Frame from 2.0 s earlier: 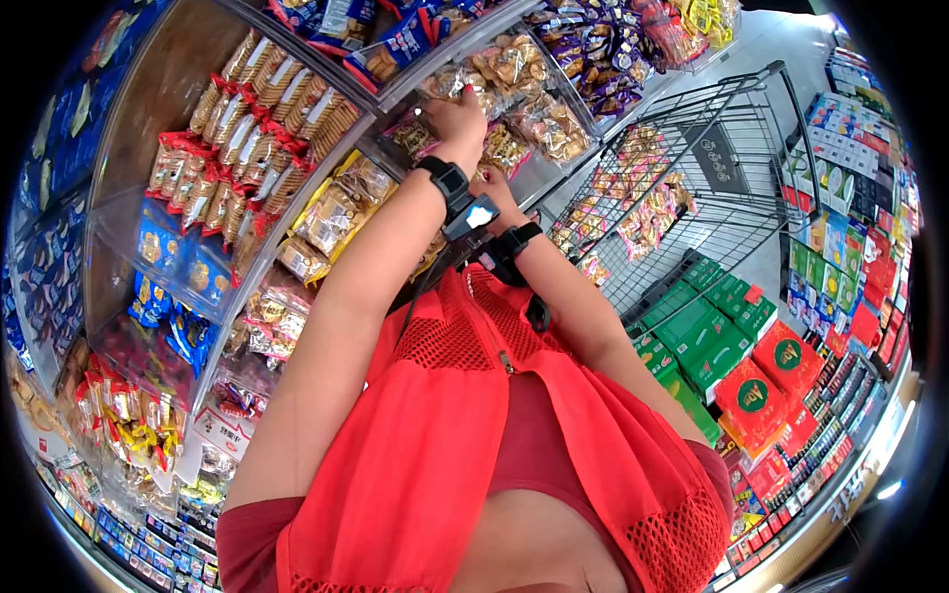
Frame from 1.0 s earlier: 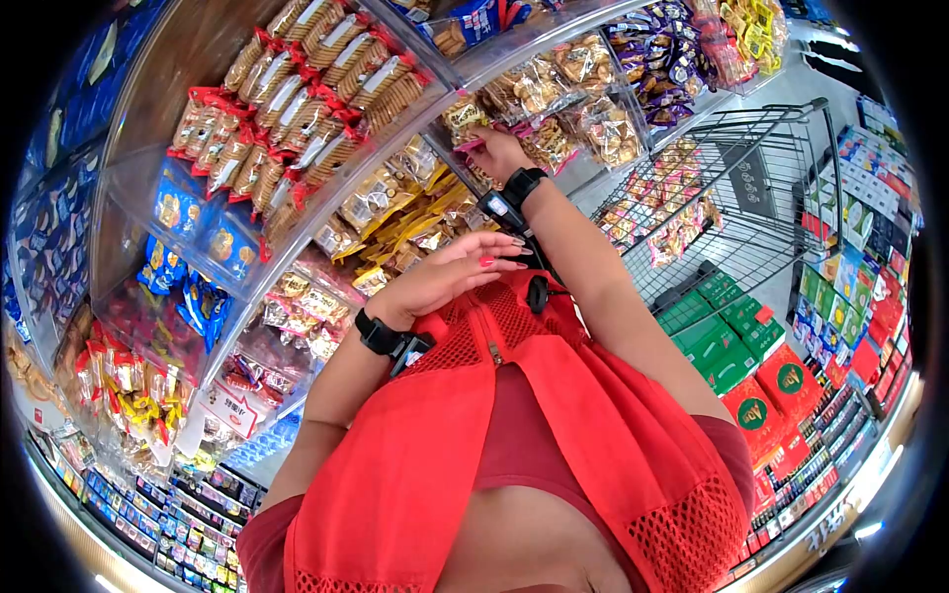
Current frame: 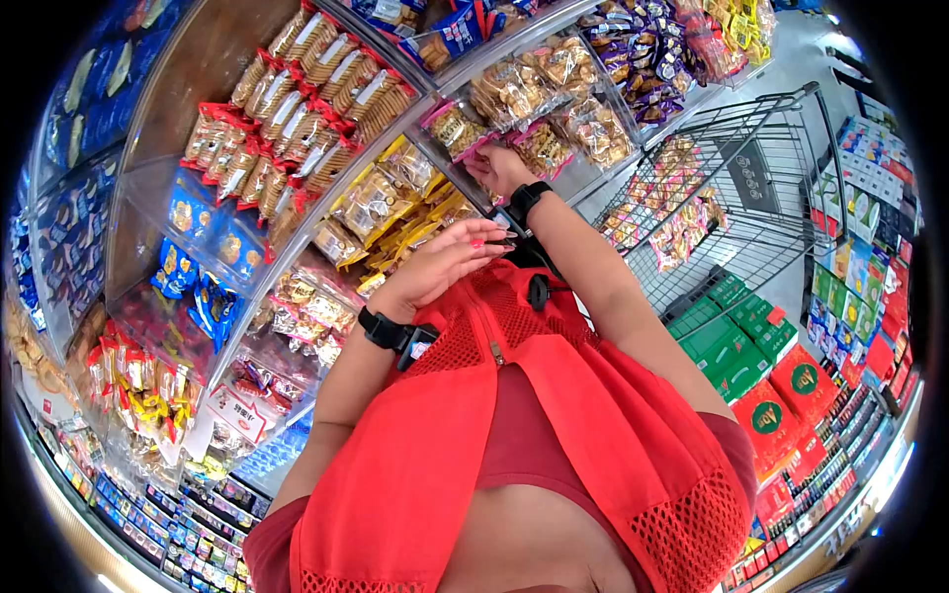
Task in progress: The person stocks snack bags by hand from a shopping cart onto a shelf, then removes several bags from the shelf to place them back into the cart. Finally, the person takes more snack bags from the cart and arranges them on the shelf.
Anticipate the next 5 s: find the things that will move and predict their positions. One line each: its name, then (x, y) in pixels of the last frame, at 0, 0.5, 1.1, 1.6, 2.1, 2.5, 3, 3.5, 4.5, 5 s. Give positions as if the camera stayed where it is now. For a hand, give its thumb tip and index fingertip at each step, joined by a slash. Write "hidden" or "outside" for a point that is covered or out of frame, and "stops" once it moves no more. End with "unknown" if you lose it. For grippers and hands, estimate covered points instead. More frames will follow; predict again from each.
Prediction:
pink-edged snack bag: hidden hidden (636, 239) (618, 230) (636, 256) (626, 269) (638, 276) (595, 262) (485, 155) (457, 137)
pink-edged snack bag: hidden hidden (595, 244) (595, 244) (595, 244) (599, 240) (704, 304) (604, 295) (491, 175) (509, 180)
left hand: (477, 241)/(496, 225) (514, 254)/(531, 245) (596, 279)/(594, 275) (619, 272)/(617, 268) (648, 253)/(642, 242) (637, 261)/(632, 244) (639, 259)/(650, 254) (616, 289)/(617, 261) (437, 216)/(444, 198) (447, 220)/(456, 196)
right hand: (478, 146)/(474, 148) (518, 172)/(508, 168) (645, 271)/(641, 270) (625, 229)/(629, 234) (625, 267)/(622, 265) (589, 245)/(594, 248) (703, 298)/(692, 274) (606, 258)/(623, 242) (496, 167)/(514, 157) (450, 139)/(470, 139)

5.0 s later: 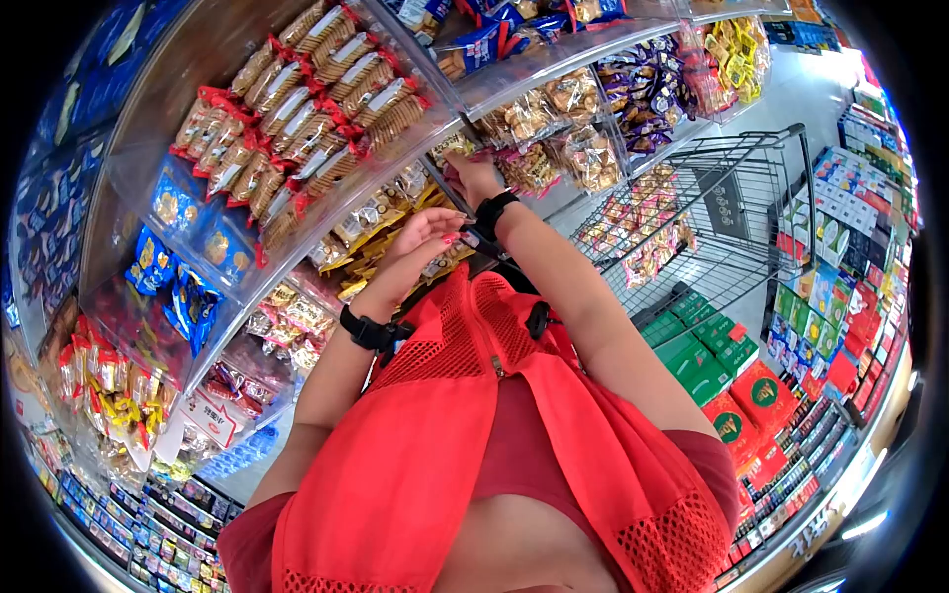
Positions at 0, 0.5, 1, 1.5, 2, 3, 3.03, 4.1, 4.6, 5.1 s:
pink-edged snack bag: (503, 199) (523, 206) (545, 215) hidden hidden hidden hidden hidden hidden hidden
pink-edged snack bag: (590, 286) (590, 286) (590, 286) (581, 281) (595, 278) (603, 257) (616, 261) (599, 290) (534, 258) (532, 210)
pink-edged snack bag: hidden hidden hidden (602, 237) (602, 237) (621, 248) (630, 253) (586, 288) hidden hidden
left hand: (447, 237)/(455, 213) (486, 238)/(497, 216) (557, 286)/(560, 277) (596, 313)/(592, 303) (601, 320)/(599, 311) (572, 311)/(575, 301) (582, 312)/(584, 300) (590, 298)/(589, 250) (529, 277)/(531, 232) (477, 295)/(483, 269)
right hand: (445, 151)/(464, 152) (453, 174)/(458, 184) (671, 267)/(667, 257) (588, 296)/(596, 285) (590, 290)/(596, 283) (600, 275)/(608, 270) (610, 281)/(619, 275) (583, 320)/(645, 300) (537, 282)/(552, 236) (535, 223)/(546, 195)

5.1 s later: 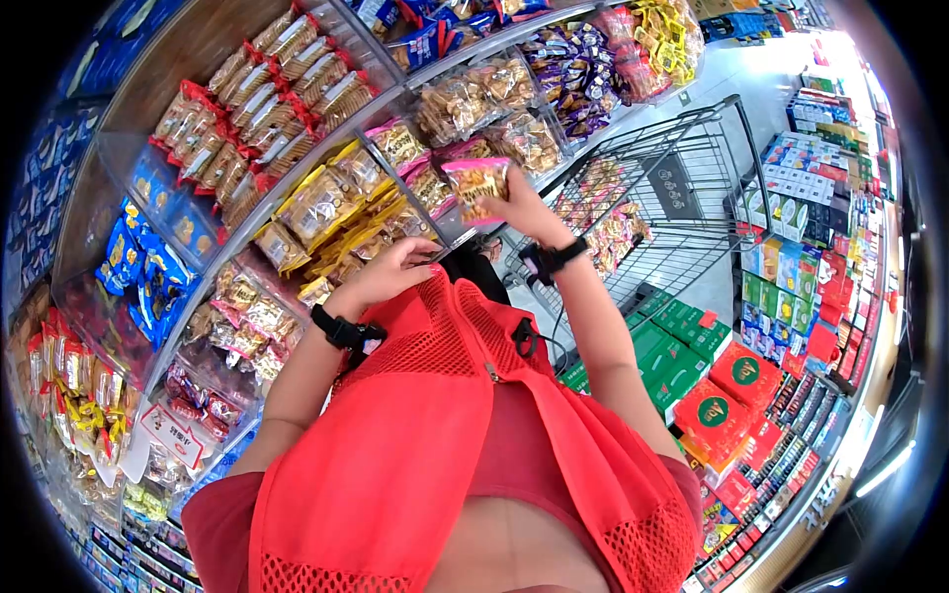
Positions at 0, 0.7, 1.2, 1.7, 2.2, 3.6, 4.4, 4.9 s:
pink-edged snack bag: (477, 188) (426, 188) stops
pink-edged snack bag: hidden hidden hidden hidden (578, 218) (532, 289) (495, 193) (474, 160)
left hand: (430, 271)/(434, 248) (417, 274)/(428, 245) (471, 272)/(477, 249) (550, 292)/(552, 280) (565, 276)/(560, 269) (552, 254)/(536, 246) (497, 190)/(484, 178) (480, 153)/(464, 155)
right hand: (481, 198)/(490, 174) (432, 187)/(440, 173) (437, 186)/(449, 161) (605, 242)/(600, 243) (585, 218)/(582, 222) (557, 297)/(549, 274) (541, 205)/(540, 193) (532, 291)/(539, 285)

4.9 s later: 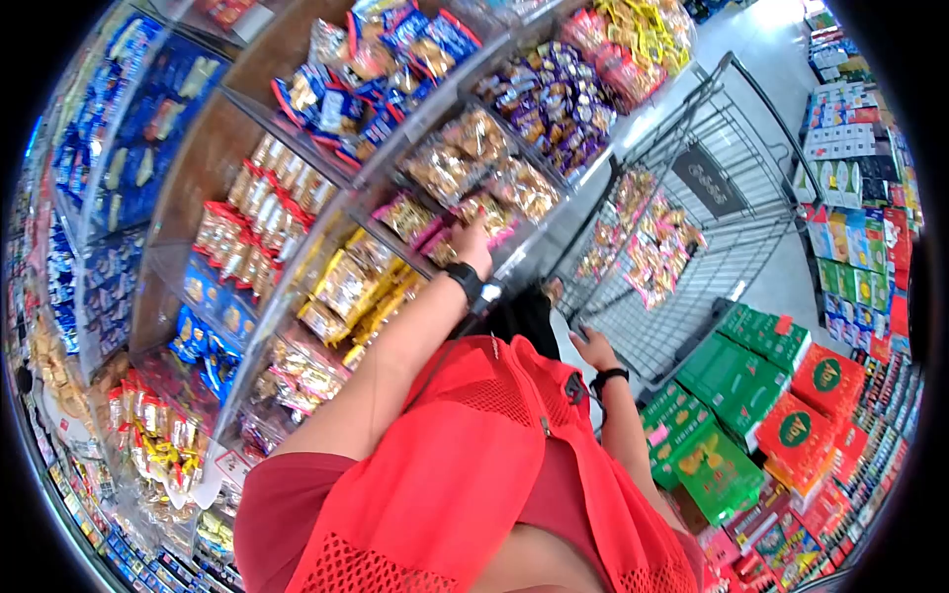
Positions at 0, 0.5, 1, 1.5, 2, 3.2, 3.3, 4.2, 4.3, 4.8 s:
pink-edged snack bag: (482, 216) (485, 214) (483, 219) (479, 219) (478, 247) (478, 247) (478, 247) hidden hidden hidden
pink-edged snack bag: hidden hidden (585, 297) (585, 297) (591, 297) (542, 313) (534, 317) (512, 288) (495, 291) (448, 257)
left hand: (481, 210)/(471, 214) (489, 207)/(484, 209) (472, 204)/(488, 201) (474, 200)/(465, 218) (557, 259)/(538, 229) (559, 307)/(558, 299) (551, 309)/(549, 301) (518, 288)/(521, 273) (495, 287)/(495, 270) (397, 295)/(402, 278)
right hand: (570, 335)/(581, 327) (558, 362)/(558, 354) (571, 377)/(568, 370) (589, 337)/(590, 333) (591, 300)/(596, 299) (583, 295)/(578, 283) (572, 295)/(568, 287) (531, 302)/(543, 270) (501, 307)/(508, 266) (450, 265)/(458, 247)

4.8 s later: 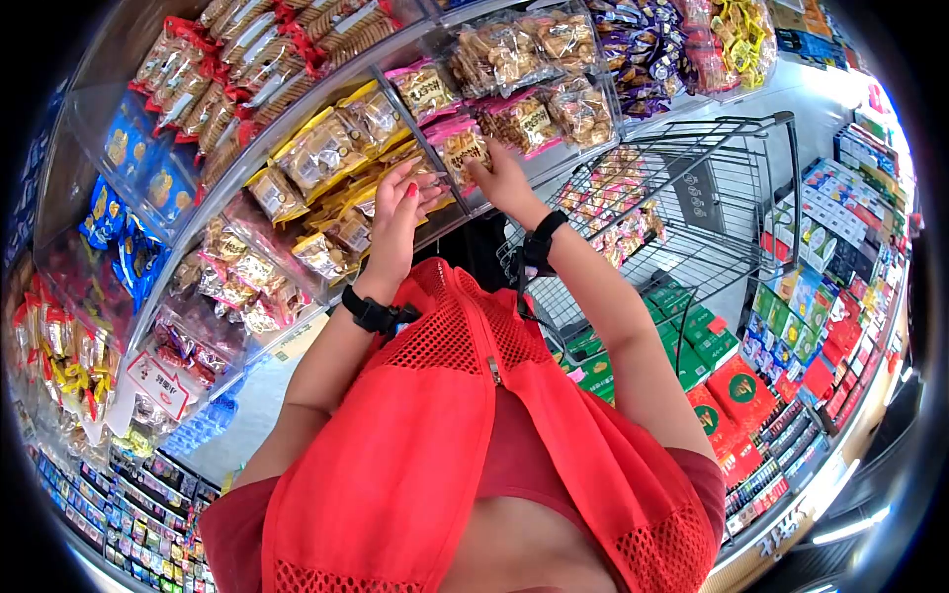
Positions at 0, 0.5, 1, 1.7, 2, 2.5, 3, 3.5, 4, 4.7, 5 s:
pink-edged snack bag: hidden hidden hidden (618, 236) (618, 236) (614, 224) (630, 301) (546, 220) (518, 214) (540, 183) (525, 287)
pink-edged snack bag: hidden hidden hidden hidden hidden hidden (608, 321) (587, 272) (595, 266) (570, 221) (541, 285)
left hand: (408, 186)/(413, 164) (399, 196)/(411, 177) (453, 218)/(459, 195) (538, 262)/(540, 252) (539, 286)/(540, 274) (545, 276)/(547, 268) (630, 289)/(625, 271) (534, 189)/(552, 184) (516, 193)/(528, 180) (536, 205)/(506, 146) (495, 287)/(503, 209)
right hand: (468, 162)/(480, 144) (476, 163)/(484, 150) (538, 219)/(542, 188) (605, 266)/(623, 257) (594, 250)/(623, 235) (604, 227)/(615, 215) (620, 312)/(608, 283) (597, 291)/(593, 267) (635, 276)/(631, 247) (546, 243)/(576, 206) (520, 316)/(544, 257)

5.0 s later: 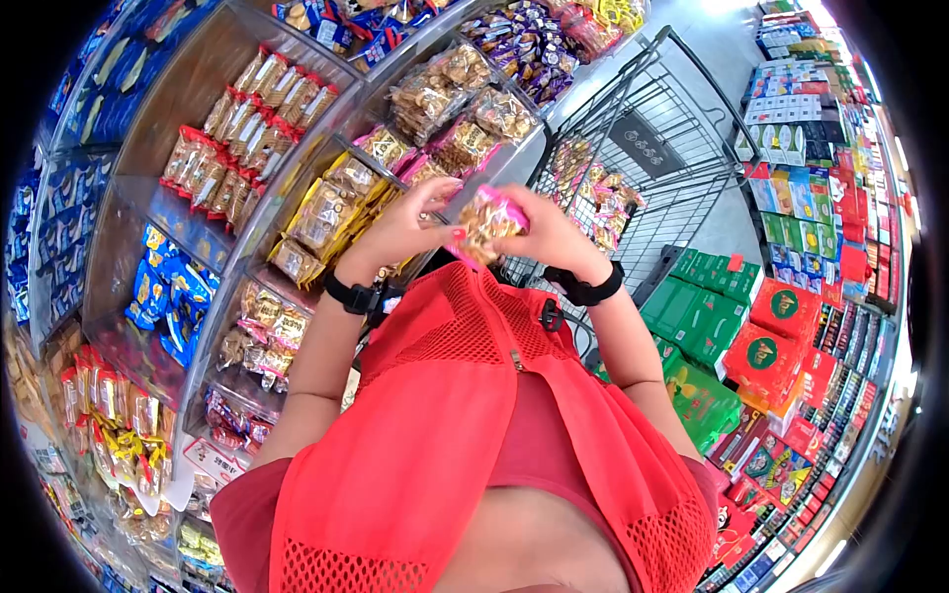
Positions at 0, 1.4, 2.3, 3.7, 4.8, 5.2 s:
pink-edged snack bag: (488, 225) (380, 145) (376, 143) (447, 140) stops
pink-edged snack bag: hidden hidden hidden (588, 231) (623, 216) (616, 209)
left hand: (463, 230)/(453, 184) (400, 218)/(388, 190) (397, 219)/(391, 202) (573, 258)/(576, 249) (587, 204)/(599, 221) (595, 203)/(596, 202)
right hand: (493, 247)/(489, 196) (382, 143)/(393, 134) (378, 138)/(385, 120) (580, 235)/(595, 226) (614, 243)/(620, 239) (603, 239)/(612, 228)

